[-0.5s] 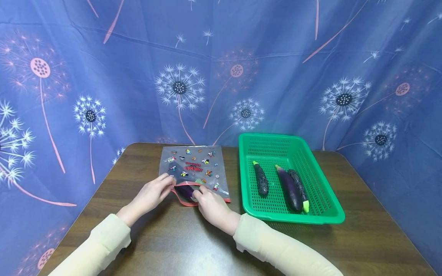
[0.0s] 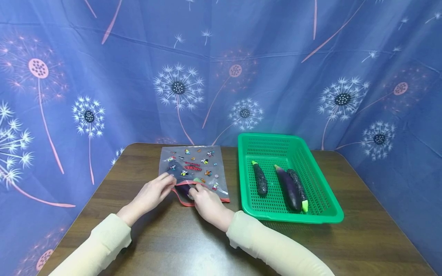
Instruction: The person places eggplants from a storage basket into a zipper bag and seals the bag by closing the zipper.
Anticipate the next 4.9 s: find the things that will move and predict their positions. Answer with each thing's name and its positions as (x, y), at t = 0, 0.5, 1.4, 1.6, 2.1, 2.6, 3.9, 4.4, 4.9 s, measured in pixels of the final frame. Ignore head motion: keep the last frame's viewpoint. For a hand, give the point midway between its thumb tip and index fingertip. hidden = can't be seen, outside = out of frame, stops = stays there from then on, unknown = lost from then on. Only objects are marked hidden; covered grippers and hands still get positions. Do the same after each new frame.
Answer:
purple eggplant: (184, 188) (184, 188) (183, 184) (183, 184) (181, 180) (181, 174) (180, 169) stops
right hand: (196, 198) (200, 203) (198, 203) (197, 202) (195, 200) (191, 198) (193, 212) (213, 199) (240, 184)

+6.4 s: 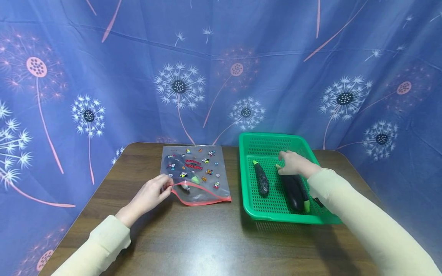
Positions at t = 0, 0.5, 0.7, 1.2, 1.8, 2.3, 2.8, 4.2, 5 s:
large smooth purple eggplant: (291, 189) (291, 189) (289, 190) (288, 190) (287, 185) (285, 174) (280, 168) (244, 200) (221, 205)
right hand: (283, 166) (284, 174) (284, 176) (281, 175) (282, 170) (280, 155) (270, 147) (217, 181) (207, 200)

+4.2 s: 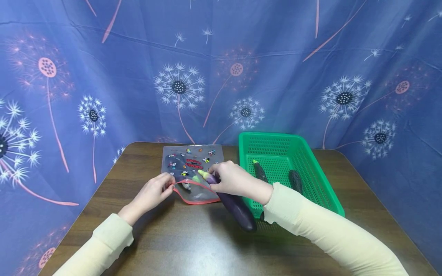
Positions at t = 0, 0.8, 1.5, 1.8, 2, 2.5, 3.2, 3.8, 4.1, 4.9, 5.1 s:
large smooth purple eggplant: (232, 203) (212, 205) (205, 210) (204, 212) (204, 212) (202, 212) (205, 213) (197, 201) stops
right hand: (213, 182) (204, 201) (197, 202) (196, 202) (195, 203) (199, 212) (208, 225) (200, 214) (198, 210) (206, 217) (208, 218)

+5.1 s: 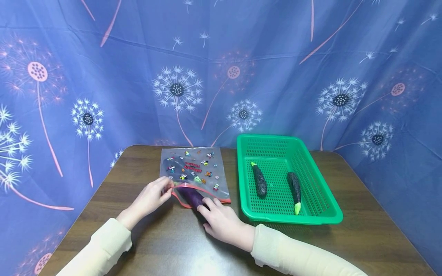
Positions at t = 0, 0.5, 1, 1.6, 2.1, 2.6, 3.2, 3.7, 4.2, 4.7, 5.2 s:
large smooth purple eggplant: (195, 200) (195, 200) (191, 196) (186, 191) (184, 187) (183, 185) (183, 185) (181, 182) (181, 173) stops
right hand: (205, 219) (204, 217) (199, 212) (195, 206) (192, 200) (191, 199) (195, 206) (191, 206) (189, 200) (189, 195) (191, 204)

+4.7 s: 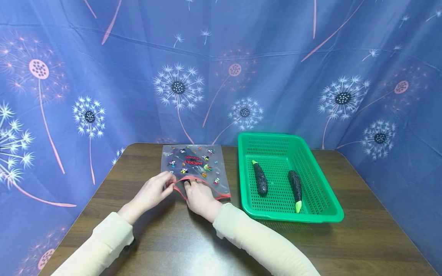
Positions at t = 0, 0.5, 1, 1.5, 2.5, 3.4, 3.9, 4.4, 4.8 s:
right hand: (190, 193) (192, 202) (195, 205) (215, 191) (262, 166) (295, 168) (298, 176) stops

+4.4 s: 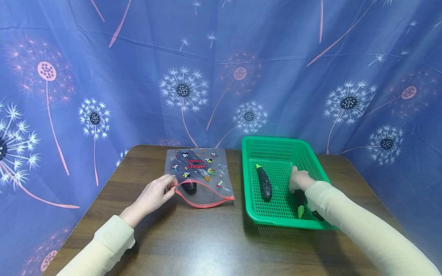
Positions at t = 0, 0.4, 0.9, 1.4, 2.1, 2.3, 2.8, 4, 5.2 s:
dark bumpy eggplant with light green stem: (300, 194) (299, 193) (298, 189) (296, 175) (291, 167) (288, 167) (279, 167) (239, 184) (205, 206)
right hand: (300, 179) (299, 179) (296, 176) (295, 164) (289, 155) (285, 155) (276, 155) (234, 171) (200, 201)

